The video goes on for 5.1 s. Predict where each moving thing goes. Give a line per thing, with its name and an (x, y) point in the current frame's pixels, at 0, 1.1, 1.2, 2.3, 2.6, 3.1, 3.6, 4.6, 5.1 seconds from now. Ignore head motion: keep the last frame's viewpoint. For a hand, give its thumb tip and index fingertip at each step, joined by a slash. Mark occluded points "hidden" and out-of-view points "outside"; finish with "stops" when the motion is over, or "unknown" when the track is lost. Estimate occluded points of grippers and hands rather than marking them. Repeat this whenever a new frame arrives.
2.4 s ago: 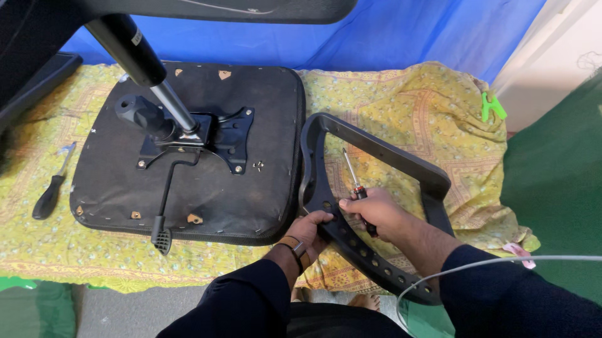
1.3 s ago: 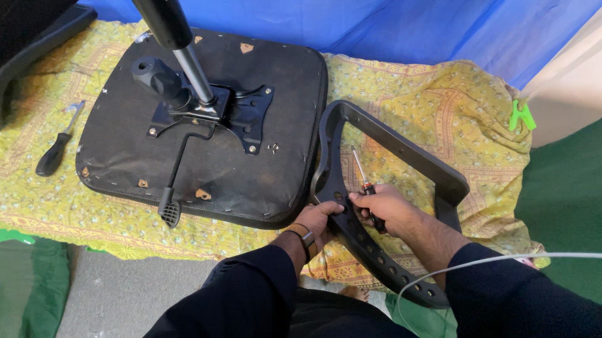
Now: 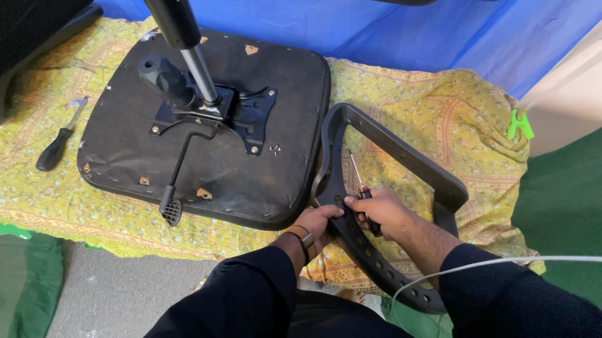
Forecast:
red and black screwdriver: (364, 192) (350, 195) (349, 195) (362, 192) (366, 185) (390, 183) (390, 181) (390, 186) (407, 191)
right hand: (348, 200)/(352, 204) (347, 201)/(358, 201) (349, 203)/(358, 201) (352, 205)/(352, 205) (369, 200)/(371, 195) (404, 188)/(395, 174) (405, 188)/(394, 175) (404, 192)/(395, 181) (416, 198)/(415, 183)

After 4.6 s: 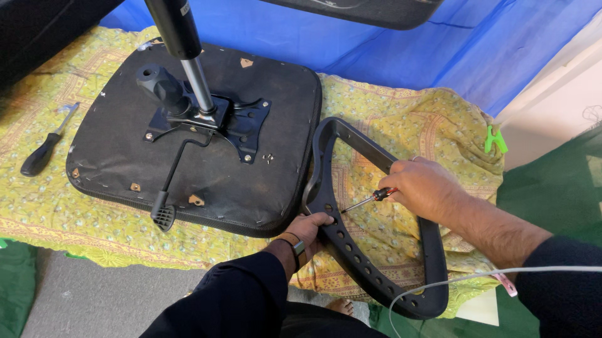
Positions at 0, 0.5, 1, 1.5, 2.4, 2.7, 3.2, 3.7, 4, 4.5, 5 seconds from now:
red and black screwdriver: (377, 195) (392, 201) (389, 217) (377, 201) hidden hidden hidden (389, 223) stops
right hand: (390, 201)/(381, 191) (401, 208)/(399, 193) (390, 228)/(399, 226) (372, 206)/(378, 195) (342, 206)/(340, 199) (339, 213)/(338, 207) (338, 211)/(339, 207) (340, 214)/(337, 208) (339, 217)/(336, 210) (340, 229)/(335, 221) (342, 230)/(339, 207)

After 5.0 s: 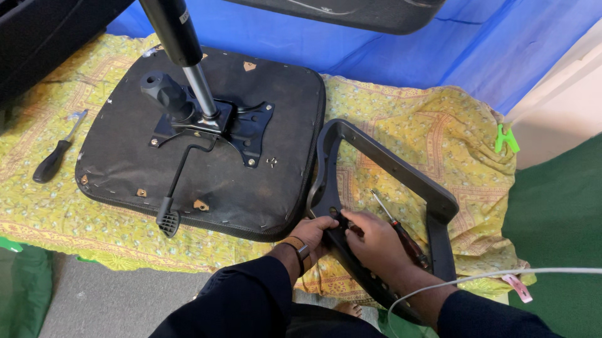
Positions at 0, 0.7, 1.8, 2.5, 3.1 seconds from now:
red and black screwdriver: (396, 224) (396, 224) (398, 223) (393, 197) (388, 201)
right hand: (349, 233)/(345, 209) (355, 236)/(352, 219) (401, 239)/(412, 235) (416, 204)/(402, 186) (408, 209)/(397, 191)

